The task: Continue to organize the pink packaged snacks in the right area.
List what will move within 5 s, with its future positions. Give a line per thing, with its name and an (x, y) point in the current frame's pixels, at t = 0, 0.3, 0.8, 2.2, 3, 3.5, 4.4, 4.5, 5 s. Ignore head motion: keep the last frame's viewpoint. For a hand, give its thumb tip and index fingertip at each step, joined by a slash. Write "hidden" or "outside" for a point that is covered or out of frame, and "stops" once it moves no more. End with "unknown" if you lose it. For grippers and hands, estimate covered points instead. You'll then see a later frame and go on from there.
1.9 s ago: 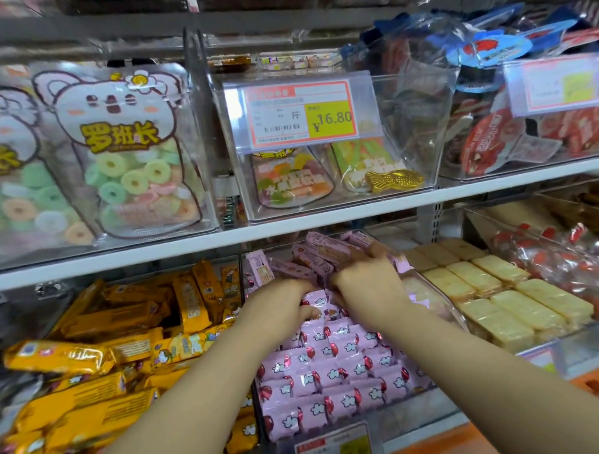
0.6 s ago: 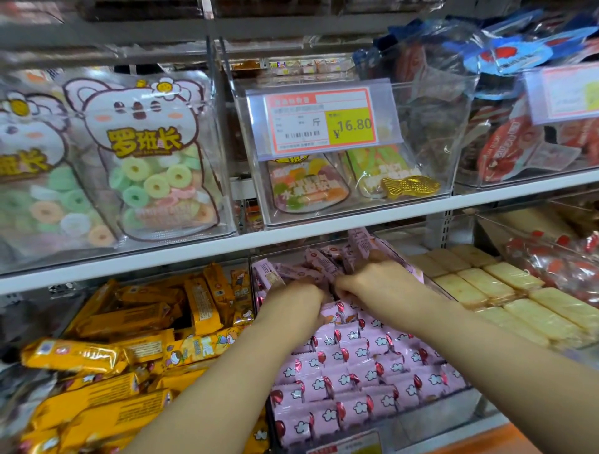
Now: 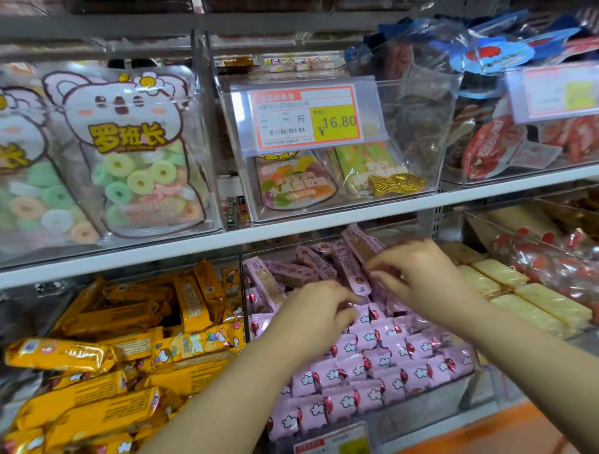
pink wrapped snack bar: hidden (390, 294) (390, 294) (371, 275) (448, 271) (410, 252) (409, 265) (403, 270) (387, 302)
pink wrapped snack bar: (360, 314) (361, 307) (364, 310) (340, 305) hidden hidden hidden hidden hidden
left hand: (358, 305)/(360, 294) (358, 313)/(365, 321) (361, 291)/(366, 295) (309, 277)/(311, 257) (381, 286)/(383, 277) (412, 258)/(402, 235) (353, 292)/(360, 294) (351, 295)/(360, 298) (366, 291)/(368, 286)
right hand: (371, 282)/(365, 278) (401, 296)/(394, 272) (384, 316)/(381, 277) (379, 300)/(365, 293) (468, 263)/(485, 261) (413, 280)/(421, 234) (407, 268)/(418, 232) (401, 272)/(409, 244) (385, 297)/(372, 280)

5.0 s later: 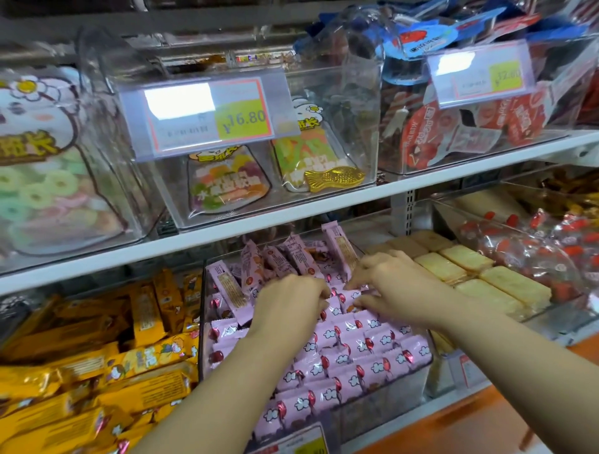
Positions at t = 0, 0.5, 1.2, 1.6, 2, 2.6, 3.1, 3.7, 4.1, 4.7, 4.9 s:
pink wrapped snack bar: (231, 291) (231, 291) (231, 291) (231, 291) (231, 291) (224, 280) (220, 299) (232, 281) (252, 288) (244, 299) (247, 312)
pink wrapped snack bar: hidden hidden (299, 258) (299, 258) (272, 257) (277, 263) stops
left hand: (327, 288)/(331, 282) (320, 309)/(334, 294) (280, 314)/(295, 309) (220, 313)/(239, 312) (221, 311)/(243, 294) (245, 295)/(255, 283) (208, 294)/(196, 266) (215, 289)/(217, 257) (216, 310)/(225, 323) (215, 315)/(216, 323) (215, 315)/(218, 327)
right hand: (346, 293)/(334, 277) (358, 303)/(347, 305) (324, 311)/(307, 301) (263, 297)/(228, 267) (293, 279)/(269, 252) (383, 317)/(338, 297) (261, 302)/(245, 272) (221, 290)/(222, 261) (256, 268)/(257, 249) (243, 284)/(236, 276) (233, 299)/(228, 287)

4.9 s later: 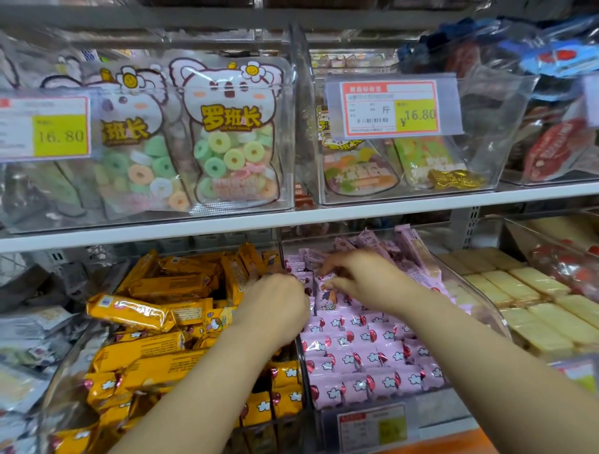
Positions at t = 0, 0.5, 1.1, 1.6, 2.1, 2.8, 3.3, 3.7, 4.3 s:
pink wrapped snack bar: (326, 293) (325, 294) (326, 283) (329, 283) (334, 291) (328, 296) (334, 299) (332, 299) (327, 307)
left hand: (298, 290)/(297, 302) (303, 288)/(302, 301) (333, 288)/(337, 249) (327, 283)/(334, 253) (330, 298)/(336, 272) (323, 288)/(332, 277) (308, 268)/(316, 270) (309, 271)/(312, 278) (317, 284)/(321, 271)
right hand: (320, 278)/(313, 267) (321, 285)/(322, 274) (338, 299)/(333, 286) (354, 284)/(350, 287) (347, 294)/(350, 295) (333, 304)/(323, 284) (333, 299)/(326, 285) (331, 298)/(326, 283) (325, 300)/(325, 299)

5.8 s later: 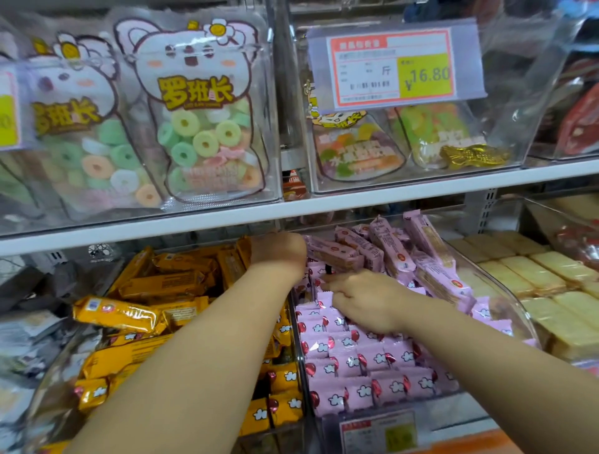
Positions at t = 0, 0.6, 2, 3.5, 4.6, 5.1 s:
pink wrapped snack bar: (332, 253) (322, 251) (324, 263) (301, 296) (306, 300) (308, 304)
left hand: (285, 254)/(291, 253) (300, 261)/(302, 264) (297, 284)/(304, 267) (294, 286)/(300, 267) (296, 286)/(289, 248) (295, 285)/(290, 253)
right hand: (332, 292)/(331, 291) (352, 292)/(346, 266) (330, 255)/(342, 227) (304, 296)/(303, 286) (306, 299)/(309, 300) (314, 279)/(307, 269)

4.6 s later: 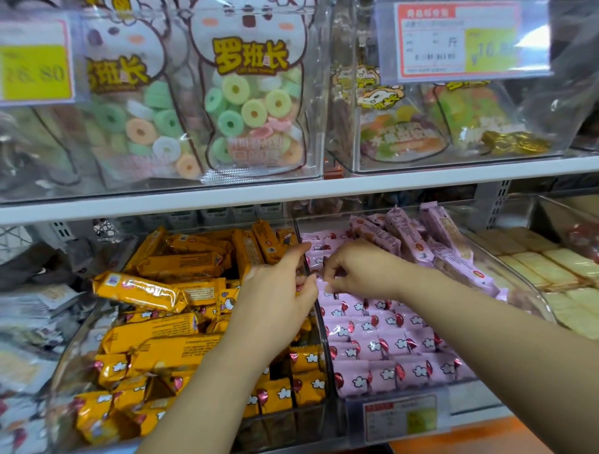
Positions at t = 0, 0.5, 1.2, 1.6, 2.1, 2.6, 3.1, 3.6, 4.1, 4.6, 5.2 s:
pink wrapped snack bar: (463, 270) (463, 270) (463, 270) (470, 270) (478, 259) (425, 252) (404, 235) (369, 248) (361, 264) hidden hidden
pink wrapped snack bar: (408, 234) (408, 234) (408, 234) (408, 234) (408, 234) (408, 234) (408, 234) (408, 234) (408, 234) (408, 234) (421, 240)
left hand: (318, 270)/(310, 233) (317, 269)/(312, 238) (316, 269)/(319, 242) (369, 268)/(380, 250) (433, 239)/(435, 249) (378, 226)/(379, 220) (385, 252)/(380, 215) (369, 255)/(365, 216) (349, 258)/(348, 256) (373, 260)/(364, 268) (384, 252)/(386, 231)
right hand: (323, 285)/(326, 286) (335, 265)/(325, 254) (376, 269)/(354, 254) (453, 272)/(454, 252) (509, 289)/(498, 271) (438, 278)/(447, 244) (406, 241)/(410, 234) (421, 263)/(408, 246) (453, 265)/(439, 249) (447, 268)/(434, 252) (430, 255)/(424, 232)

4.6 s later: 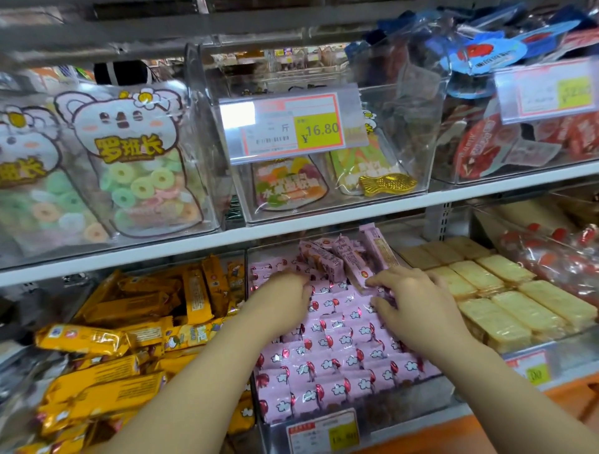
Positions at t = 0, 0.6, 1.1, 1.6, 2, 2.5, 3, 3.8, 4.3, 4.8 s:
pink wrapped snack bar: (377, 246) (377, 246) (379, 254) (374, 247) (334, 253) hidden hidden hidden hidden hidden
pink wrapped snack bar: (356, 265) (352, 261) (434, 255) (433, 259) (425, 266) (398, 284) (406, 282) (376, 246) (388, 263) (384, 269)
left hand: (310, 285)/(306, 292) (317, 278)/(321, 256) (380, 272)/(388, 251) (387, 269)/(382, 261) (338, 278)/(346, 275) (335, 289)/(344, 266) (405, 298)/(418, 260) (374, 241)/(357, 227) (389, 276)/(378, 252) (375, 271)/(373, 277)
right hand: (371, 288)/(361, 273) (357, 276)/(354, 255) (446, 279)/(439, 256) (444, 289)/(436, 266) (432, 292)/(425, 269) (411, 295)/(414, 266) (414, 299)/(409, 288) (421, 286)/(421, 280) (418, 281)/(420, 278) (420, 277)/(416, 277)

